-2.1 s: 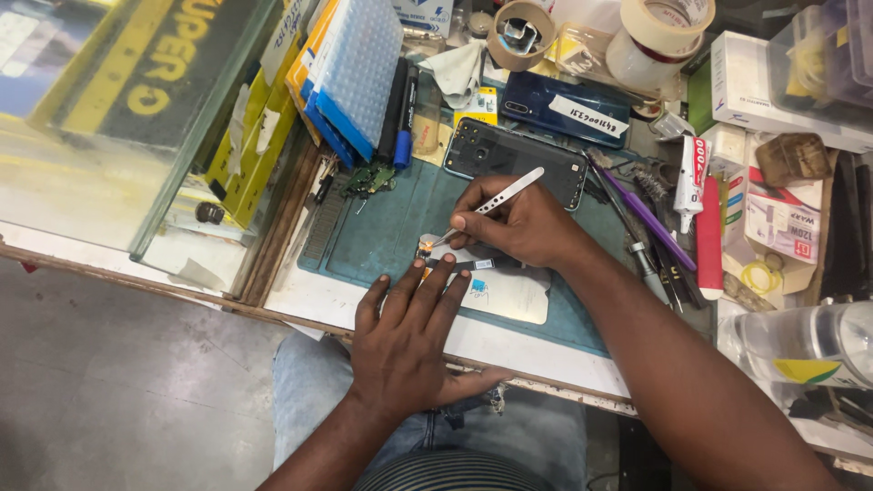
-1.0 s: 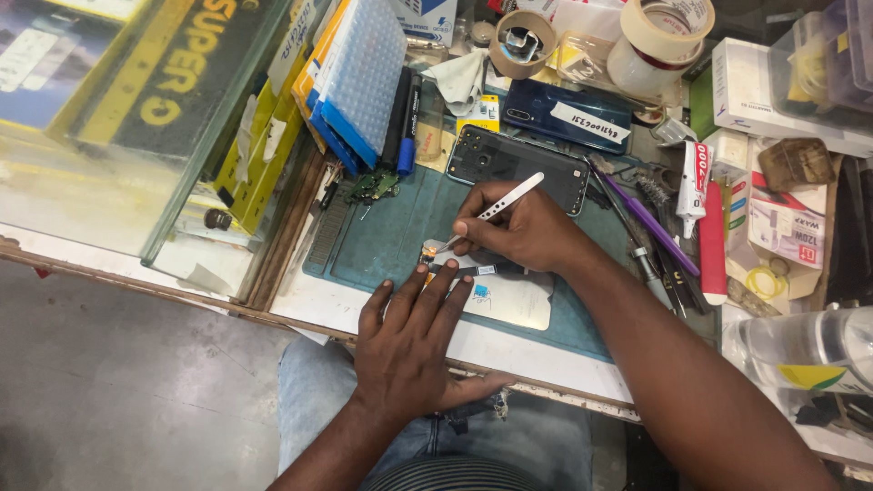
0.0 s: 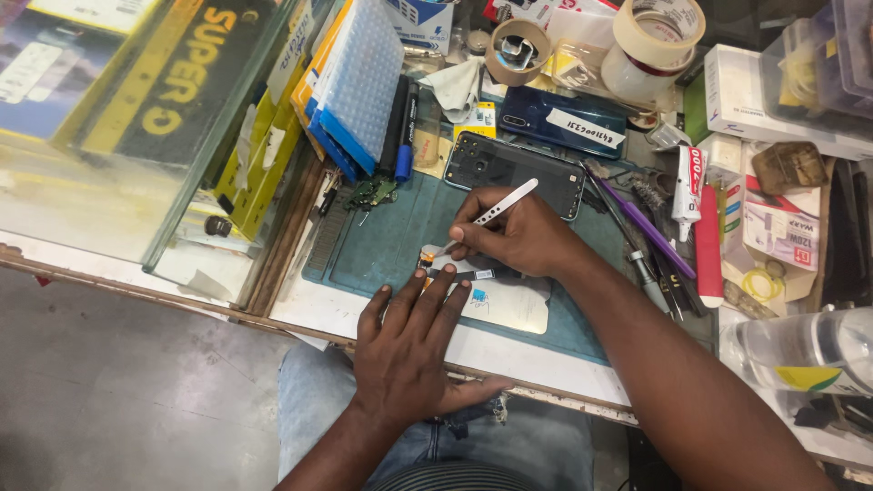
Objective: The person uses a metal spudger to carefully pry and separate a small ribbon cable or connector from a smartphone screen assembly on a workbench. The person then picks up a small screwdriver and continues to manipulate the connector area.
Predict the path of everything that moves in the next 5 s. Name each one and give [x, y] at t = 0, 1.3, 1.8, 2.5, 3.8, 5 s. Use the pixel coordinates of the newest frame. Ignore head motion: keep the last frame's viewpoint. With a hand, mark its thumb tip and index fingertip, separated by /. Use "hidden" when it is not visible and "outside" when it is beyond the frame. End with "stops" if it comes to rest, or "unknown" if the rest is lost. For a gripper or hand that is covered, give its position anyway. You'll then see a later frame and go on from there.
perforated metal tweezers: [486, 217] [490, 218] [490, 217] [487, 215] [493, 210] [499, 248]
left hand: [509, 378]/[457, 285] [508, 380]/[460, 285] [509, 379]/[459, 286] [508, 377]/[459, 286] [508, 376]/[458, 286] [471, 302]/[446, 247]
right hand: [455, 233]/[461, 235] [460, 234]/[466, 235] [459, 232]/[463, 234] [458, 230]/[462, 232] [464, 218]/[468, 217] outside

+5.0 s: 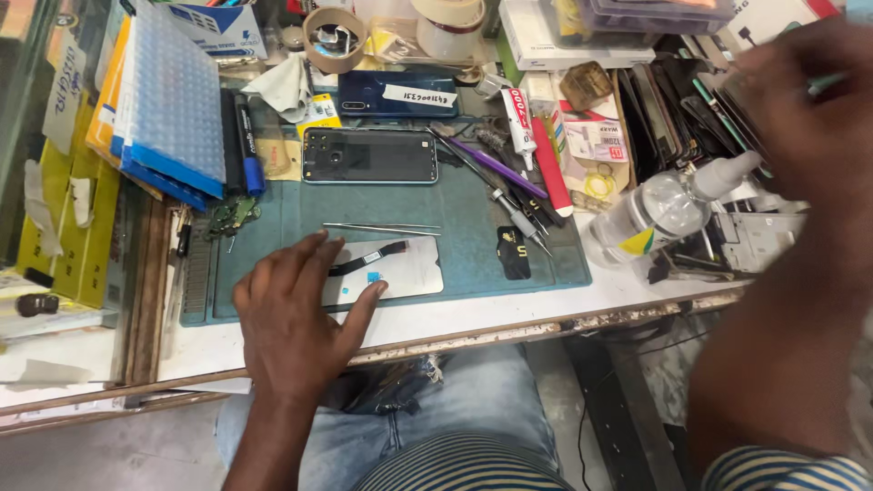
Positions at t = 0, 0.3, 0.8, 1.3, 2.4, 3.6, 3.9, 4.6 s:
left hand: [378, 287]/[335, 246] [375, 289]/[338, 249] [370, 289]/[334, 251] [365, 289]/[325, 252] [361, 288]/[321, 251] [356, 284]/[321, 248] [355, 284]/[320, 248] [366, 291]/[334, 253]
right hand: [707, 106]/[758, 65] [790, 143]/[846, 130] [785, 154]/[851, 118] [836, 129]/[867, 121] outside/[848, 162] [871, 121]/[854, 150] outside/[851, 164] [766, 154]/[808, 123]

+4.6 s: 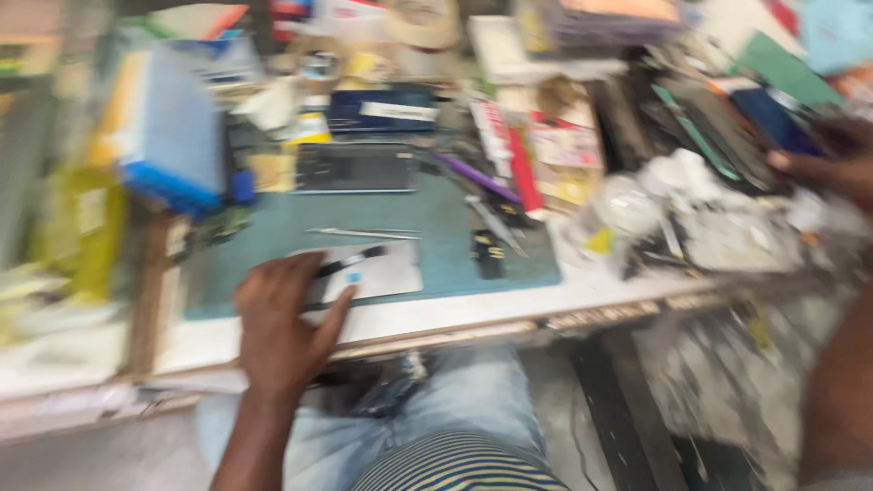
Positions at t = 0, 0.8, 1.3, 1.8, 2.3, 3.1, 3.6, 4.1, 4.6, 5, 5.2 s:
perforated metal tweezers: [364, 232] [364, 232] [364, 232] [364, 232] [364, 232] [364, 232] [364, 232] [362, 232] [441, 231] [427, 250] [425, 248]
left hand: [353, 292]/[322, 258] [323, 210]/[322, 181] unknown
right hand: [747, 155]/[788, 124] [459, 112]/[476, 81] outside outside outside [755, 154]/[785, 130] unknown

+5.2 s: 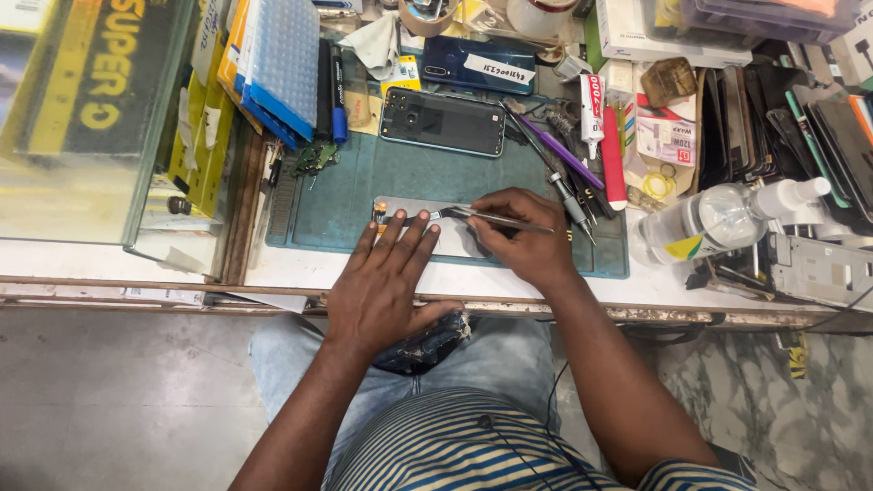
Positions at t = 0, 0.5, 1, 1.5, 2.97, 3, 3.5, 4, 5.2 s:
perforated metal tweezers: [499, 218] [531, 211] [531, 200] [514, 258] [532, 242] [535, 237] [524, 248] [509, 254] [495, 266]
left hand: [460, 308]/[430, 228] [460, 309]/[429, 227] [463, 303]/[418, 216] [462, 307]/[421, 217] [437, 253]/[428, 249] [439, 256]/[429, 251] [438, 254]/[437, 236] [433, 255]/[439, 243] [428, 261]/[430, 255]
right hand: [473, 222]/[480, 206] [494, 205]/[494, 194] [497, 195]/[499, 178] [473, 250]/[478, 235] [497, 240]/[500, 230] [501, 235]/[504, 224] [491, 251]/[493, 239] [479, 263]/[478, 247] [480, 281]/[467, 255]

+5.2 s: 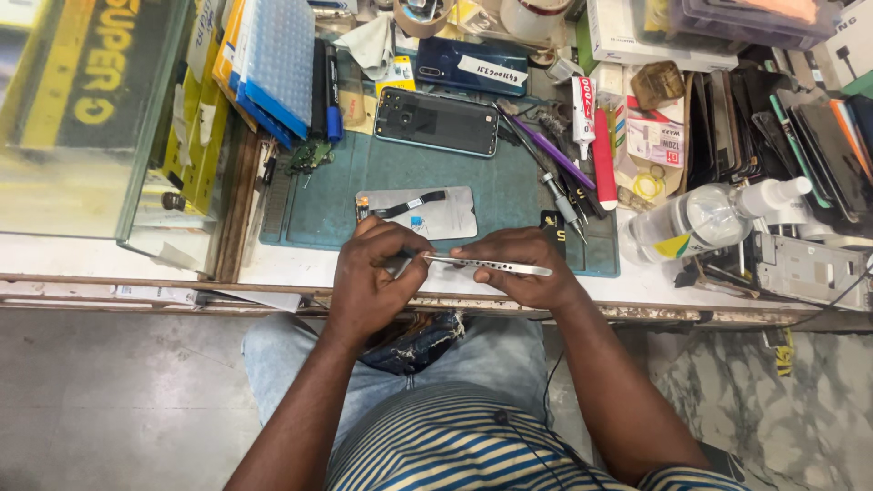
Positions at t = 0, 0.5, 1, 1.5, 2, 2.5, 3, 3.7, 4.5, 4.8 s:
perforated metal tweezers: [488, 265] [496, 256] [503, 235] [493, 245] [474, 249] [468, 248] [469, 249] [472, 249] [513, 221] [537, 206]
left hand: [422, 259]/[424, 253] [392, 244]/[393, 239] [425, 255]/[416, 250] [439, 232]/[445, 217] [429, 222]/[437, 222] [423, 218]/[435, 219] [423, 223]/[432, 222] [423, 222]/[437, 218] [408, 241]/[413, 235] [387, 252]/[396, 251]
right hand: [474, 280]/[460, 254] [482, 270]/[471, 245] [492, 245]/[477, 223] [480, 256]/[473, 230] [482, 267]/[466, 234] [473, 267]/[462, 234] [474, 267]/[461, 235] [474, 266]/[462, 233] [517, 232]/[505, 196] [528, 219]/[533, 182]

